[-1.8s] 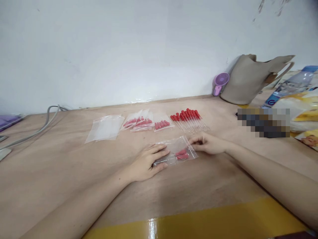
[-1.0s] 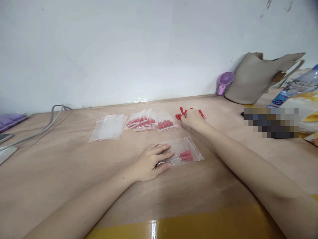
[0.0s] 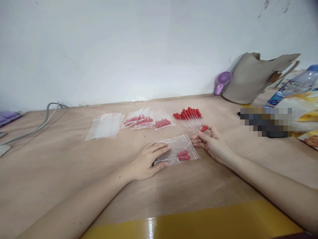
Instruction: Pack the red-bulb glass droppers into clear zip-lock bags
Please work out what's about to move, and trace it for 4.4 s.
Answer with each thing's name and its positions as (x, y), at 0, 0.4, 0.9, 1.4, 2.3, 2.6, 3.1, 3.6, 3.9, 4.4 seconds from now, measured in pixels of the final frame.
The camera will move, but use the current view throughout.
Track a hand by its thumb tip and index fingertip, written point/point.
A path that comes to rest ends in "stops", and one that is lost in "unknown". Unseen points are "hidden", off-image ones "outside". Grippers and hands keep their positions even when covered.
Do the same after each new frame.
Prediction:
red-bulb glass dropper: (198, 136) (186, 144) (173, 151) (174, 151) (174, 151) (174, 152) hidden hidden hidden hidden
red-bulb glass dropper: hidden hidden hidden (184, 121) (200, 126) (190, 136) (176, 146) (169, 146) stops
red-bulb glass dropper: hidden hidden hidden (179, 123) (179, 123) (179, 123) (179, 123) (179, 123) (175, 121) (197, 121)
left hand: (168, 164)/(172, 149) (167, 164)/(171, 147) (167, 163)/(171, 147) (167, 164)/(172, 151) (167, 164)/(171, 150) (166, 163)/(170, 146) (166, 162)/(170, 145) (165, 161)/(171, 148) stops
right hand: (197, 131)/(202, 127) (193, 143)/(192, 142) (186, 147)/(182, 146) (180, 119)/(182, 120) (195, 128)/(205, 115) (193, 130)/(199, 128) (184, 142)/(183, 142) (187, 128)/(187, 129) (177, 122)/(175, 119) (195, 121)/(202, 107)

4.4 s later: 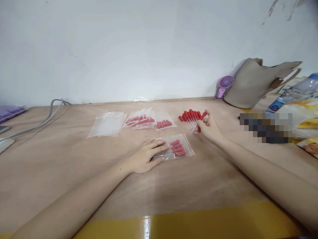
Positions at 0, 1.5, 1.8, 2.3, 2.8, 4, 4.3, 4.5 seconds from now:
clear zip-lock bag: (172, 147) (170, 145) (170, 145) (170, 145) (169, 143) (168, 143) (169, 140) (180, 127)
red-bulb glass dropper: (198, 123) (185, 131) (177, 137) (175, 140) (169, 140) (165, 139) hidden hidden
left hand: (163, 159)/(170, 147) (160, 155)/(167, 144) (160, 155)/(167, 143) (160, 155)/(169, 144) (160, 155)/(168, 144) (160, 154)/(168, 143) (161, 153)/(168, 138) (159, 149)/(161, 131)
right hand: (196, 123)/(204, 110) (188, 127)/(192, 125) (180, 137)/(183, 134) (182, 142)/(174, 138) (179, 138)/(173, 133) (178, 129)/(177, 130) (175, 137)/(175, 137) (188, 116)/(186, 117)

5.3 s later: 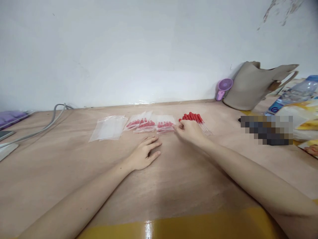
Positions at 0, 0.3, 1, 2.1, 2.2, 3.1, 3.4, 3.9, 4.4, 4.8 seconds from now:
clear zip-lock bag: (101, 129) (101, 129) (110, 115) (167, 147) stops
red-bulb glass dropper: hidden hidden (184, 125) (189, 132) (190, 132) (178, 148) (179, 147) (171, 152) (167, 151) (166, 149)
left hand: (160, 153)/(162, 143) (137, 133)/(137, 125) (108, 124)/(109, 121) (158, 155)/(164, 150) (158, 154)/(164, 150) (159, 157)/(166, 147) (160, 157)/(166, 148) (161, 158)/(168, 151) (160, 156)/(168, 149) (157, 154)/(169, 152)
right hand: (172, 126)/(178, 131) (162, 133)/(159, 124) (178, 129)/(177, 129) (185, 130)/(194, 118) (186, 130)/(195, 118) (186, 149)/(190, 143) (185, 148)/(188, 143) (179, 144)/(184, 151) (180, 142)/(182, 140) (190, 125)/(192, 127)

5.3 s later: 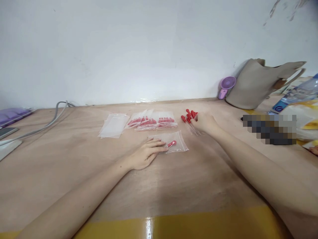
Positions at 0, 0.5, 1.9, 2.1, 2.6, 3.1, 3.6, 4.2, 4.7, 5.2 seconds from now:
red-bulb glass dropper: (197, 121) (193, 130) (176, 143) (171, 143) (169, 145) (169, 146) (168, 147) (169, 148) stops
red-bulb glass dropper: hidden hidden hidden hidden hidden hidden hidden hidden (185, 123) (190, 128)
left hand: (157, 151)/(169, 149) (158, 151)/(168, 144) (159, 152)/(168, 146) (159, 152)/(168, 146) (160, 153)/(169, 144) (160, 154)/(166, 144) (160, 155)/(163, 144) (159, 152)/(166, 146) unknown
right hand: (191, 119)/(194, 124) (187, 129)/(200, 114) (183, 142)/(182, 140) (180, 139)/(178, 140) (180, 143)/(177, 144) (180, 143)/(178, 142) (179, 148)/(180, 147) (185, 138)/(183, 139) (180, 123)/(182, 125) (187, 125)/(195, 112)

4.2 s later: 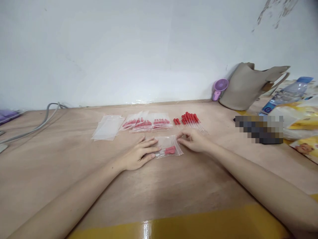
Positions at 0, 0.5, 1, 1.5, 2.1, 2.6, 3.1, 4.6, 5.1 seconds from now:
red-bulb glass dropper: hidden (180, 124) (185, 130) (183, 135) (170, 146) (163, 147) (164, 146) hidden hidden
red-bulb glass dropper: hidden hidden hidden hidden hidden (183, 125) (183, 125) (172, 143) (171, 141)
right hand: (180, 139)/(179, 141) (176, 125)/(177, 126) (182, 127)/(190, 113) (185, 129)/(188, 125) (179, 144)/(176, 142) (177, 143)/(172, 146) (179, 122)/(182, 122) (177, 143)/(175, 142) (177, 139)/(177, 138)

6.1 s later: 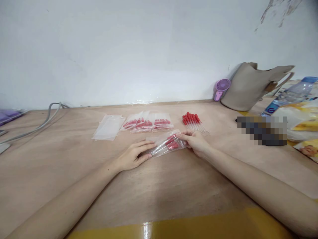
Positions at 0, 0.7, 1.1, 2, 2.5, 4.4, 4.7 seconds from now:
red-bulb glass dropper: hidden hidden hidden (191, 117) (195, 121) (165, 143) (165, 142)
left hand: (151, 155)/(158, 145) (151, 155)/(157, 146) (153, 156)/(162, 149) (153, 159)/(162, 149) (155, 161)/(163, 151) (153, 158)/(164, 153) (153, 158)/(164, 151)
right hand: (175, 134)/(179, 137) (178, 135)/(182, 138) (181, 135)/(183, 140) (187, 113)/(187, 114) (198, 109)/(200, 110) (179, 133)/(182, 137) (174, 142)/(177, 142)

